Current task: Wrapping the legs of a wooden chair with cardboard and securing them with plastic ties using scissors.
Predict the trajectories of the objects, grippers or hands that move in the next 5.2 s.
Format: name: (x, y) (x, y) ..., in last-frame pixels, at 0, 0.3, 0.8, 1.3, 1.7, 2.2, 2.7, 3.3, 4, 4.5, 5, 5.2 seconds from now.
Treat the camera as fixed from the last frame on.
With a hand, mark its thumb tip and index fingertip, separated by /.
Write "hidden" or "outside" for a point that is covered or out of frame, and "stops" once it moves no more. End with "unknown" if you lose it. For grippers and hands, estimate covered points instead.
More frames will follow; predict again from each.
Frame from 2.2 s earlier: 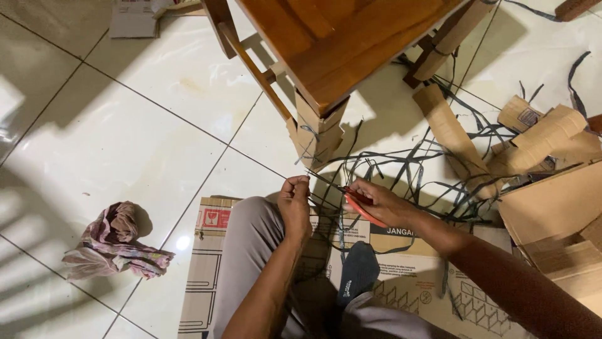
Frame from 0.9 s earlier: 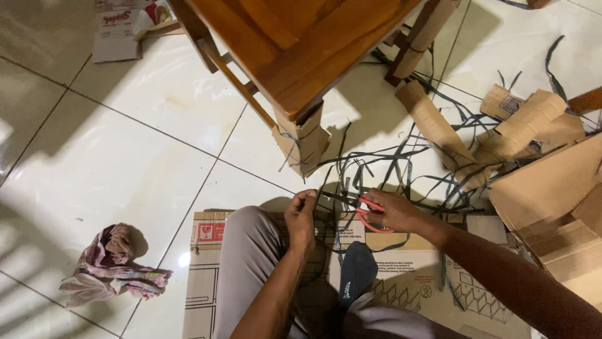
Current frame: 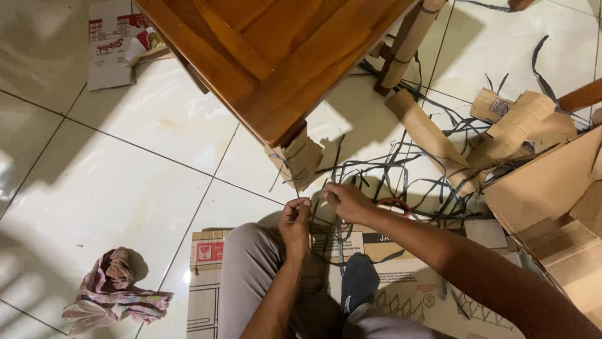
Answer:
cut length of dark plastic tie: (315, 199) (302, 194) (301, 190) (298, 188) (299, 183) (299, 184) (301, 185) (320, 187) (331, 193) (326, 193) (320, 188) (312, 160)
left hand: (308, 201)/(308, 200) (298, 192)/(299, 191) (299, 189)/(273, 165) (301, 176)/(281, 144) (298, 187)/(294, 169) (290, 169)/(282, 153) (299, 182)/(293, 164) (299, 175)/(289, 163) (329, 204)/(339, 207) (316, 207)/(321, 206) (307, 201)/(309, 203) (290, 193)/(275, 174)
right hand: (327, 194)/(321, 195) (299, 219)/(295, 204) (313, 200)/(320, 197) (303, 186)/(310, 192) (299, 186)/(305, 188) (308, 163)/(305, 163) (307, 179)/(311, 179) (328, 181)/(328, 175) (355, 148)/(341, 154) (353, 175)/(367, 169) (330, 174)/(330, 172) (322, 157)/(322, 159)

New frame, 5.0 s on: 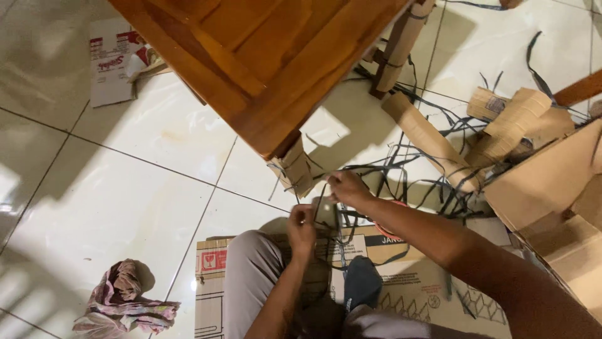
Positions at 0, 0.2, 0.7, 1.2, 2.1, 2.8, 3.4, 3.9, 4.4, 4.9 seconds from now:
cut length of dark plastic tie: (321, 192) (311, 164) (290, 203) (294, 199) (302, 190) (299, 208) (301, 204) (296, 210) (293, 203) (296, 196)
left hand: (308, 205)/(310, 207) (291, 199)/(275, 180) (277, 180)/(283, 172) (277, 175)/(280, 174) (285, 198)/(287, 196) (298, 204)/(301, 207) (300, 211)/(305, 210) (297, 214)/(300, 216) (290, 205)/(293, 209) (282, 200)/(292, 199)
right hand: (330, 178)/(330, 176) (321, 161)/(321, 163) (310, 157)/(302, 156) (310, 154)/(304, 159) (317, 198)/(315, 196) (301, 228)/(301, 227) (298, 200)/(298, 198) (302, 208)/(298, 208) (303, 210)/(297, 209) (309, 209)/(306, 201)

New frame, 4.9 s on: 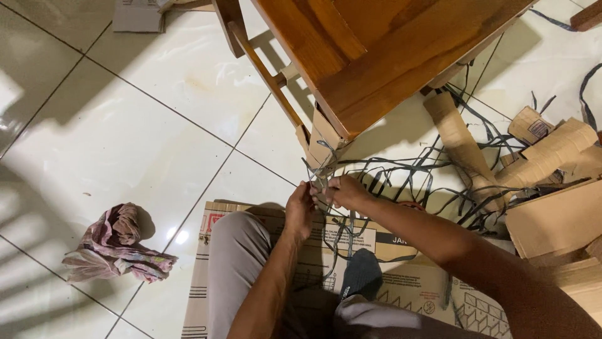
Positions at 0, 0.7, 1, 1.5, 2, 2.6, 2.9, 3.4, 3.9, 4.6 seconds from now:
left hand: (305, 183)/(315, 184) (317, 193)/(323, 190) (306, 184)/(314, 194) (287, 170)/(295, 176) (291, 148)/(294, 158) (292, 159)/(302, 167) (306, 172)/(315, 177) (305, 176)/(316, 178) (313, 177)/(321, 178) (311, 176)/(320, 184)
right hand: (329, 197)/(326, 188) (325, 188)/(323, 190) (331, 190)/(326, 174) (342, 186)/(337, 182) (344, 188)/(334, 183) (349, 186)/(341, 185) (350, 184)/(341, 181) (348, 188)/(337, 184) (342, 195)/(330, 190) (334, 183)/(330, 179)

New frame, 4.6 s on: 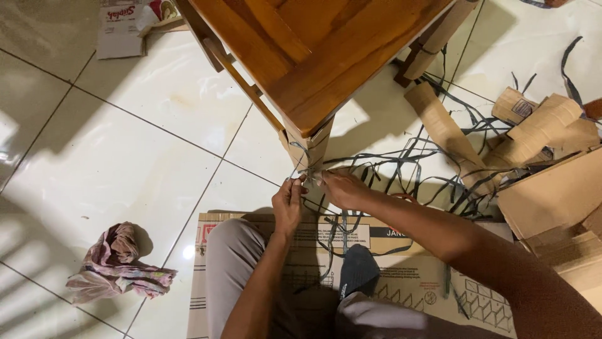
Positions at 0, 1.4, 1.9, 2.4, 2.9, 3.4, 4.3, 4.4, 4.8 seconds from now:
left hand: (296, 179)/(306, 185) (288, 183)/(295, 185) (303, 179)/(302, 183) (304, 180)/(307, 185) (303, 181)/(306, 189) (302, 184)/(305, 190) (302, 179)/(301, 179) (300, 177)/(300, 177) (293, 171)/(296, 172)
right hand: (321, 183)/(317, 180) (307, 182)/(304, 180) (309, 180)/(306, 178) (314, 180)/(315, 175) (309, 180)/(306, 179) (310, 184)/(311, 181) (320, 186)/(321, 185) (322, 185)/(323, 184) (325, 187)/(326, 187)

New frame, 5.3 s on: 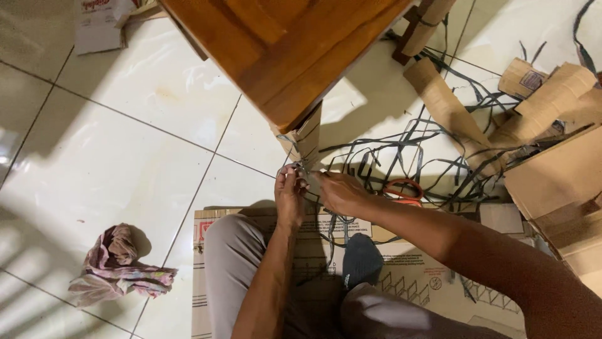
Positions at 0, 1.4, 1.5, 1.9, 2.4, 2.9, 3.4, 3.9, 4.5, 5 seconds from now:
wooden chair: (287, 49) (287, 49) (287, 49) (287, 49) (287, 49) (286, 14) outside outside outside outside
left hand: (291, 168)/(294, 168) (288, 159)/(288, 163) (288, 161)/(289, 164) (289, 171)/(289, 175) (295, 180)/(287, 170) (306, 183)/(289, 155) (298, 178)/(288, 154) (272, 144)/(265, 131) (255, 111)/(271, 106) (257, 123)/(275, 116)
right hand: (319, 196)/(315, 184) (325, 193)/(320, 189) (329, 192)/(324, 188) (332, 199)/(333, 203) (317, 168)/(324, 154) (278, 154)/(306, 112) (286, 158)/(299, 131) (290, 156)/(301, 136) (284, 155)/(303, 145) (293, 173)/(306, 158)

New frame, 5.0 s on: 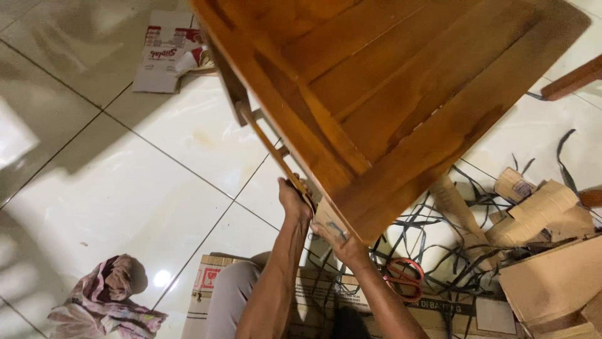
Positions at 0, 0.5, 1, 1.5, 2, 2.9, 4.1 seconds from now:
wooden chair: (376, 94) (347, 112) (353, 110) (338, 76) (341, 54) (298, 77) (298, 77)
left hand: (281, 179)/(298, 176) (285, 208)/(299, 211) (306, 226)/(298, 204) (329, 196)/(314, 181) (318, 172)/(305, 158) (330, 225)/(326, 198) (370, 306)/(375, 288)
right hand: (311, 234)/(324, 222) (349, 258)/(345, 260) (348, 257)/(351, 249) (377, 217)/(377, 212) (406, 191)/(408, 180) (411, 209)/(416, 206) (434, 255)/(470, 245)

